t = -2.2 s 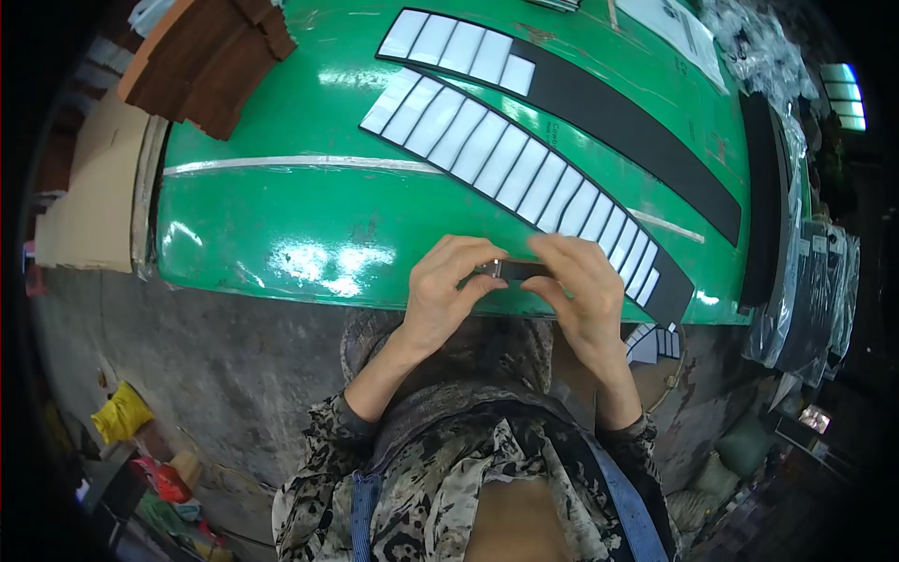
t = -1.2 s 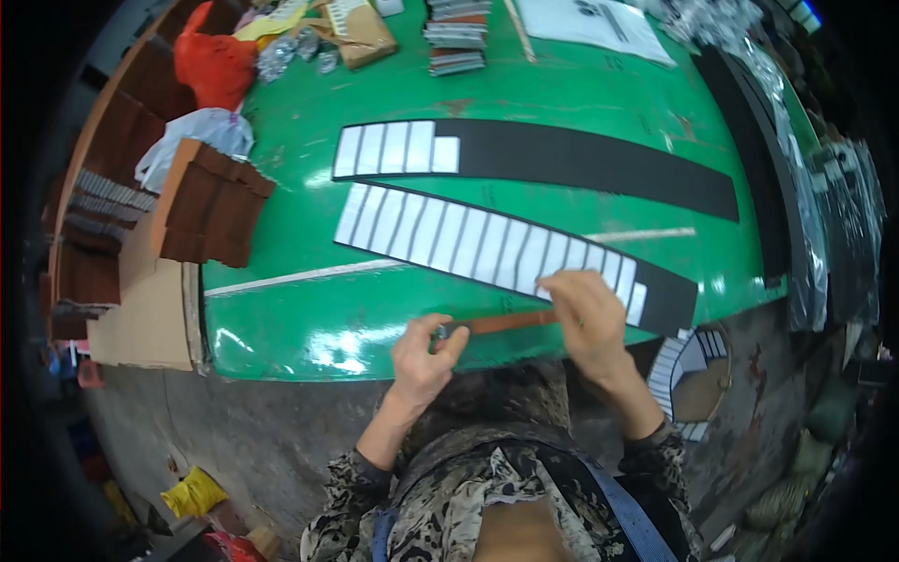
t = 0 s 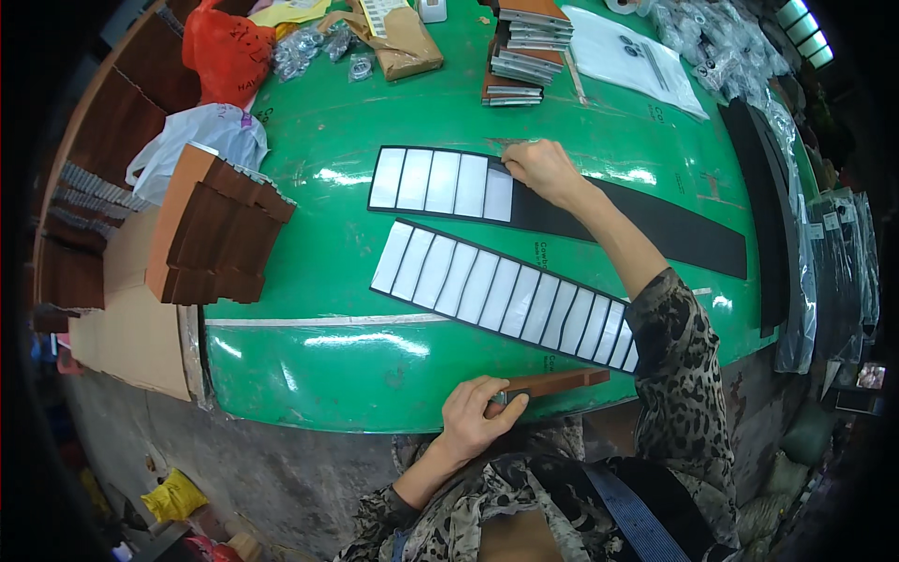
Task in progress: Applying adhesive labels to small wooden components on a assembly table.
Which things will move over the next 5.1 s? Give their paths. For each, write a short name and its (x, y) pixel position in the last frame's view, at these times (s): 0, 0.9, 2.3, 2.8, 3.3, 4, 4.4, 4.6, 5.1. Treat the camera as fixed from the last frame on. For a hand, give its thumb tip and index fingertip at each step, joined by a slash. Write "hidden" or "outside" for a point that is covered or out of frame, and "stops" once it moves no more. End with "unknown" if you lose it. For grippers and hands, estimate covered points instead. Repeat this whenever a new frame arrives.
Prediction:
brown wooden piece with metal edge: (551, 384) (521, 375) (510, 374) (509, 376) (503, 373) (502, 378) (505, 375) (504, 378) (514, 208)
small black adhesive pad: (500, 398) hidden (463, 385) (462, 385) (448, 379) (453, 384) (457, 381) (458, 386) (480, 237)
small black adhesive pad: (501, 164) (595, 358) (559, 377) (556, 377) (554, 368) (552, 372) (550, 368) (553, 370) (497, 127)
left hand: (504, 399)/(525, 395) (470, 389)/(488, 377) (525, 394)/(540, 378) (523, 393)/(540, 378) (514, 390)/(533, 374) (512, 394)/(536, 375) (506, 410)/(531, 395) (459, 395)/(447, 373) (502, 284)/(491, 260)
right hand: (514, 164)/(512, 160) (592, 359)/(576, 341) (575, 382)/(570, 368) (573, 381)/(567, 370) (578, 385)/(583, 356) (565, 389)/(558, 365) (559, 382)/(571, 349) (548, 381)/(553, 359) (552, 302)/(548, 250)

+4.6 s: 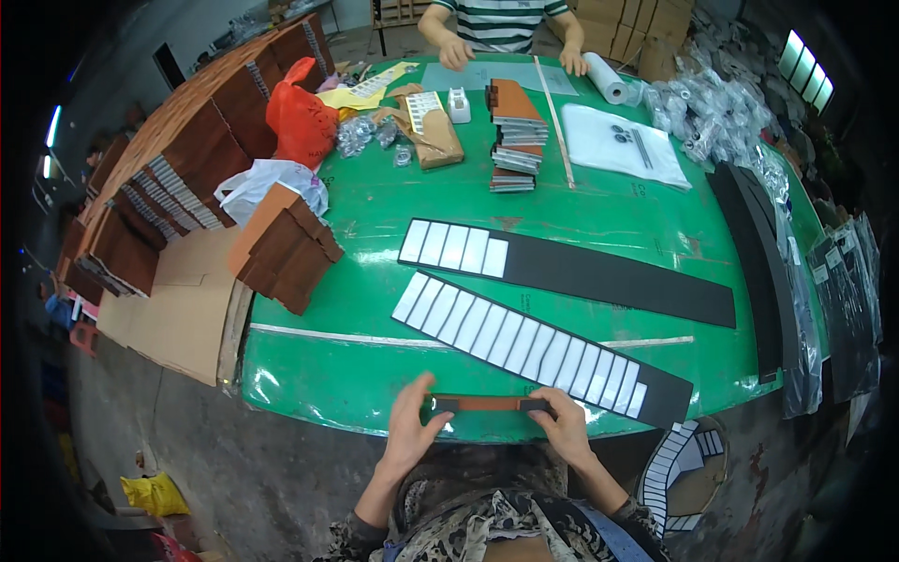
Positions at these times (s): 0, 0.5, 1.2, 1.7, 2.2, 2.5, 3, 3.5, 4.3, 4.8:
brown wooden piece with metal edge: (487, 403) (491, 257) (519, 118) (509, 114) (509, 114) (509, 114) (509, 114) (509, 114) (509, 114) hidden
brown wooden piece with metal edge: (261, 222) (261, 222) (261, 222) (261, 222) (268, 207) (463, 400) (490, 410) (479, 419) (448, 407) (476, 401)
small black adhesive pad: (447, 405) (472, 285) (501, 146) hidden hidden hidden hidden hidden hidden hidden
small black adhesive pad: (534, 405) (485, 204) (487, 107) hidden hidden hidden hidden hidden hidden hidden
small black adhesive pad: hidden hidden hidden hidden hidden (643, 373) (643, 373) (641, 373) (605, 397) (558, 434)
left hand: (447, 414)/(439, 392) (482, 314)/(479, 301) (405, 324)/(409, 314) (261, 293)/(253, 276) (271, 240)/(254, 203) (447, 415)/(450, 392) (454, 416)/(448, 395) (443, 417)/(442, 396) (484, 452)/(487, 439) (467, 396)/(458, 372)
right hand: (531, 416)/(535, 396) (517, 325)/(517, 289) (549, 129)/(547, 126) (574, 118)/(571, 119) (567, 284)/(560, 273) (510, 421)/(510, 393) (575, 416)/(582, 397) (641, 385)/(645, 376) (607, 394)/(606, 395) (556, 436)/(544, 430)

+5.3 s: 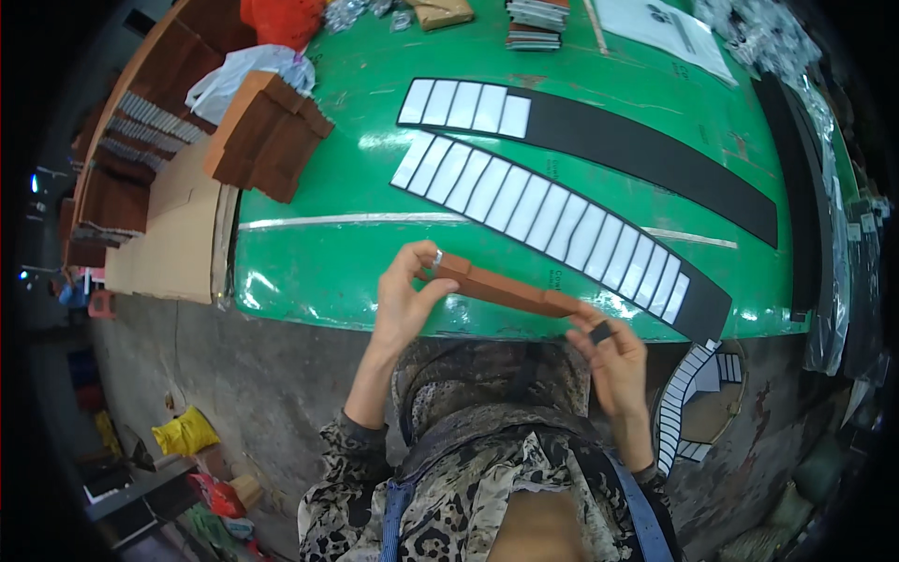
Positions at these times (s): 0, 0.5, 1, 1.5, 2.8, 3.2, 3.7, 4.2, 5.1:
brown wooden piece with metal edge: (508, 291) (513, 293) (515, 288) (516, 288) (520, 282) (526, 287) (525, 294) (522, 298) (535, 313)
small black adhesive pad: (601, 332) (536, 298) (482, 290) hidden (480, 277) (479, 282) (476, 289) hidden hidden
left hand: (452, 285)/(441, 255) (482, 300)/(475, 277) (491, 303)/(485, 279) (491, 304)/(483, 278) (480, 285)/(473, 265) (481, 292)/(473, 270) (465, 299)/(471, 291) (469, 299)/(471, 298) (511, 330)/(499, 320)
right hand: (597, 338)/(589, 315) (544, 310)/(545, 282) (504, 306)/(496, 281) unknown

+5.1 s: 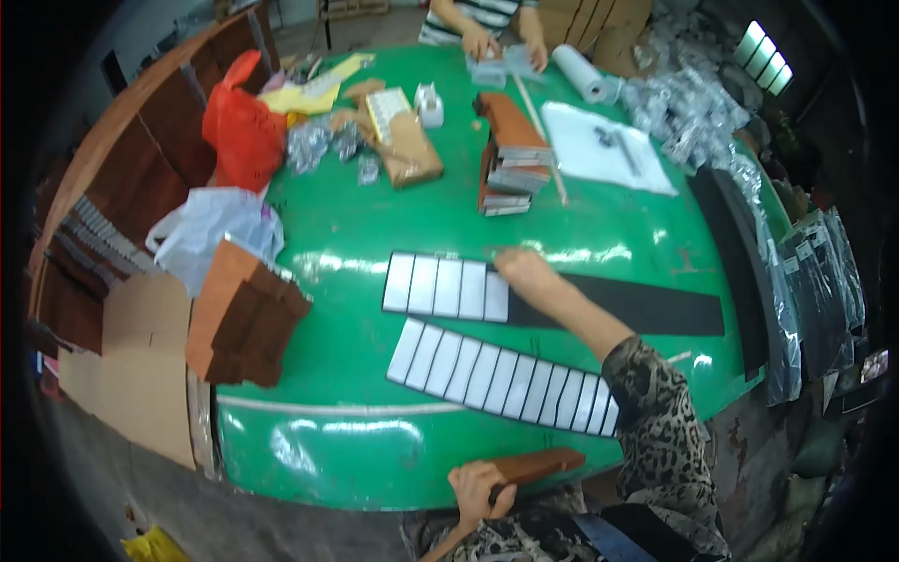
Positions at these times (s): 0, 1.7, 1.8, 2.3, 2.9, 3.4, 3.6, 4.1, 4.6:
brown wooden piece with metal edge: (534, 466) (526, 453) stops
small black adhesive pad: (496, 267) (599, 422) (599, 430) (573, 457) (570, 455) stops
left hand: (515, 484)/(504, 478) (513, 471)/(521, 462) (531, 472)/(540, 458) (531, 475)/(546, 457) (532, 474)/(547, 458) (530, 470)/(545, 455) (527, 469)/(552, 452) stops
right hand: (506, 271)/(505, 267) (594, 419)/(579, 410) (589, 433)/(582, 418) (580, 459)/(579, 445) (577, 454)/(574, 443) (587, 451)/(591, 426) (574, 456)/(578, 434) stops

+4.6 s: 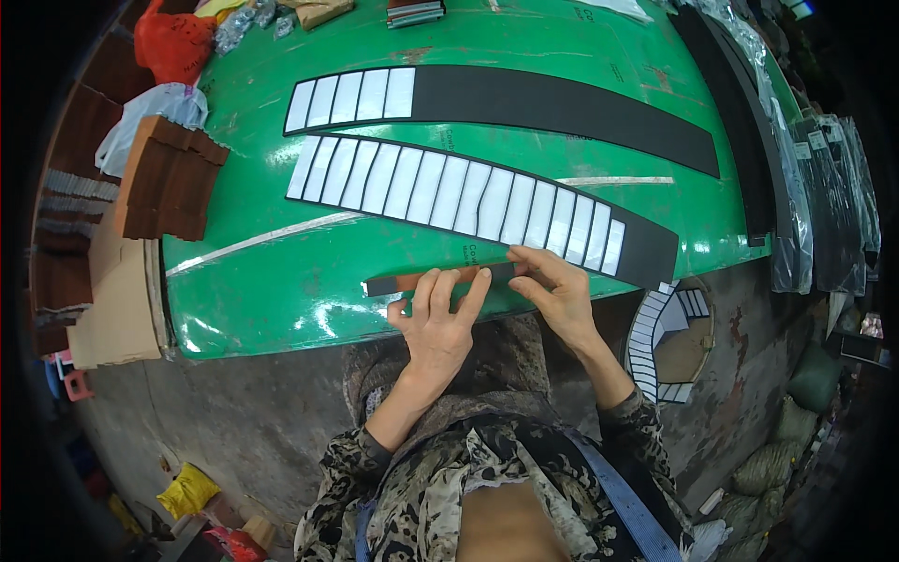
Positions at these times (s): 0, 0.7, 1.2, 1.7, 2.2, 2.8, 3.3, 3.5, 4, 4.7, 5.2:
brown wooden piece with metal edge: (442, 278) (440, 280) (443, 284) (443, 275) (449, 273) (443, 212) (445, 5) outside outside outside outside
brown wooden piece with metal edge: (132, 173) (132, 173) (132, 173) (132, 173) (132, 173) (132, 173) (132, 173) (132, 173) (132, 173) (127, 156) (424, 288)
small black adhesive pad: (382, 287) (394, 287) (395, 289) (395, 279) (392, 278) (360, 194) (376, 56) outside outside hidden hidden
small black adhesive pad: (501, 271) (494, 275) (498, 273) (502, 270) (506, 268) (506, 152) outside outside outside hidden hidden
left hand: (454, 303)/(481, 274) (465, 303)/(492, 275) (459, 305)/(490, 278) (462, 300)/(487, 273) (435, 330)/(453, 307) (374, 244)/(379, 228) (414, 116)/(395, 90) (370, 178)/(371, 157) (225, 259)/(225, 250) (142, 194)/(106, 171) (403, 313)/(399, 279)
right hand: (510, 281)/(513, 254) (500, 267)/(499, 259) (506, 266)/(507, 259) (500, 262)/(502, 254) (498, 279)/(502, 255) (527, 165)/(512, 148) (438, 40)/(443, 17) outside outside (512, 101)/(496, 89) (478, 296)/(472, 278)

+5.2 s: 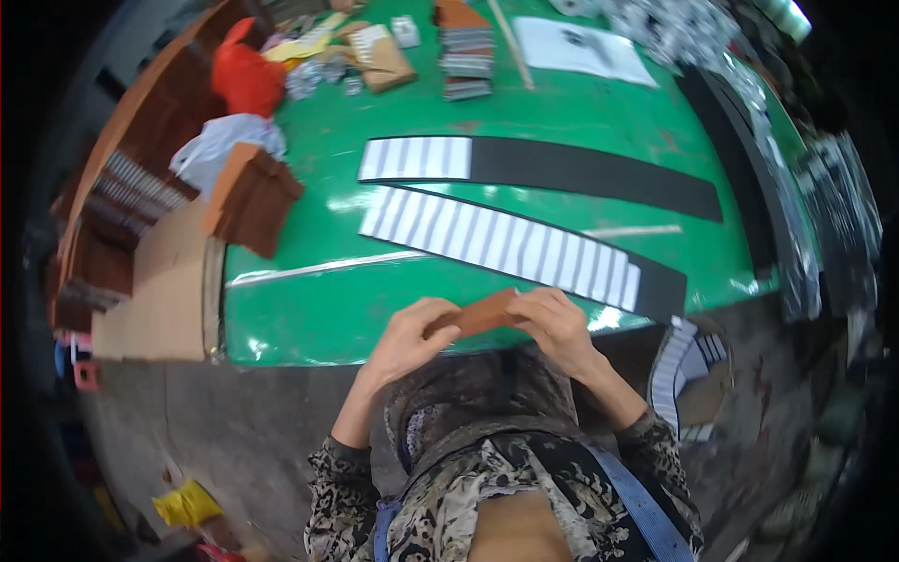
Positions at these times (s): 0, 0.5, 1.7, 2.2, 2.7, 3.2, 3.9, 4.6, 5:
brown wooden piece with metal edge: (475, 316) (481, 319) (524, 307) (431, 344) (443, 347) (444, 348) (504, 317) (486, 323) (484, 323)
small black adhesive pad: (635, 259) (635, 259) (634, 266) (632, 261) (631, 261) (634, 262) (649, 253) (523, 284) (522, 266)
left hand: (456, 336)/(453, 309) (448, 333)/(439, 312) (516, 321)/(543, 304) (402, 344)/(395, 328) (419, 354)/(406, 315) (413, 346)/(410, 311) (462, 339)/(451, 319) (456, 347)/(443, 317) (422, 336)/(413, 309)
right hand: (518, 324)/(515, 307) (591, 302)/(602, 275) (634, 272)/(635, 258) (634, 274)/(636, 262) (640, 270)/(634, 262) (638, 265)/(639, 263) (654, 253)/(651, 249) (527, 287)/(514, 277) (524, 267)/(511, 259)

